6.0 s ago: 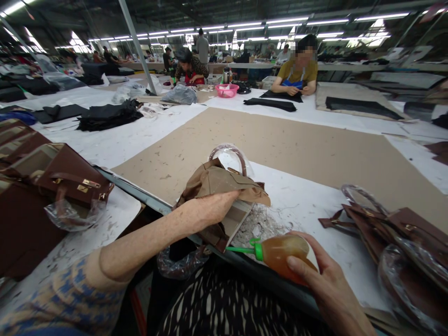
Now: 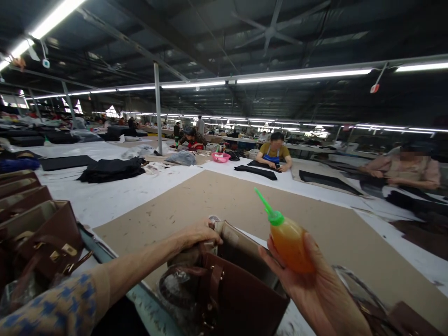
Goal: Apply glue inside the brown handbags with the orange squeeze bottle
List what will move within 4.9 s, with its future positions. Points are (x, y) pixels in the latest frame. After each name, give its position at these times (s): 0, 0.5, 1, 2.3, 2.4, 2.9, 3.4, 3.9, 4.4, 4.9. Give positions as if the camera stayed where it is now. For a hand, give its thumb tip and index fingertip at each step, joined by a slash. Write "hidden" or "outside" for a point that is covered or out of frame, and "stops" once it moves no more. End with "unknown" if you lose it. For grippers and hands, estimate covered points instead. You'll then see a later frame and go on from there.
orange squeeze bottle with green nozzle: (290, 243) (333, 281) hidden (328, 318) (324, 318) (317, 316) outside outside outside outside
brown handbag with wrapped handles: hidden (250, 286) (199, 325) outside outside outside outside outside outside (201, 293)
right hand: (307, 232)/(294, 229) (352, 268)/(335, 261) unknown

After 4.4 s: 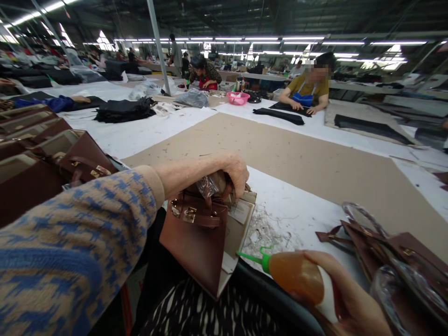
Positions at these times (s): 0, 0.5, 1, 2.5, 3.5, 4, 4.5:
orange squeeze bottle with green nozzle: (298, 277) (304, 259) (291, 220) (271, 218) (266, 224) (260, 236) (258, 243)
brown handbag with wrapped handles: (206, 231) (214, 205) (217, 188) (203, 205) (203, 209) stops
left hand: (235, 199)/(231, 197) (242, 176)/(239, 173) (239, 188)/(237, 178) (222, 200)/(223, 193) stops
right hand: (299, 291)/(302, 258) (305, 260)/(312, 239) (292, 220)/(299, 208) (272, 216)/(276, 209) (266, 222)/(267, 215) (263, 233)/(265, 223) (260, 238)/(261, 227)

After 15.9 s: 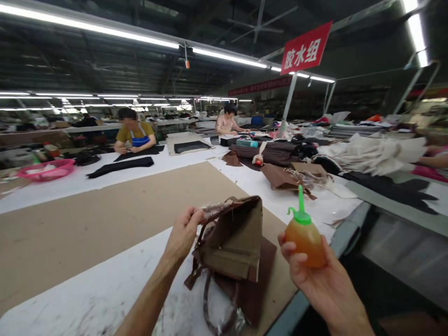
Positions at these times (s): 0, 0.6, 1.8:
orange squeeze bottle with green nozzle: (305, 241) (208, 233) (88, 232)
brown handbag with wrapped handles: (231, 243) (109, 323) outside
left hand: (201, 213)/(201, 224) outside/(12, 329) outside
right hand: (309, 241)/(292, 225) (207, 229)/(200, 218) (92, 221)/(98, 218)

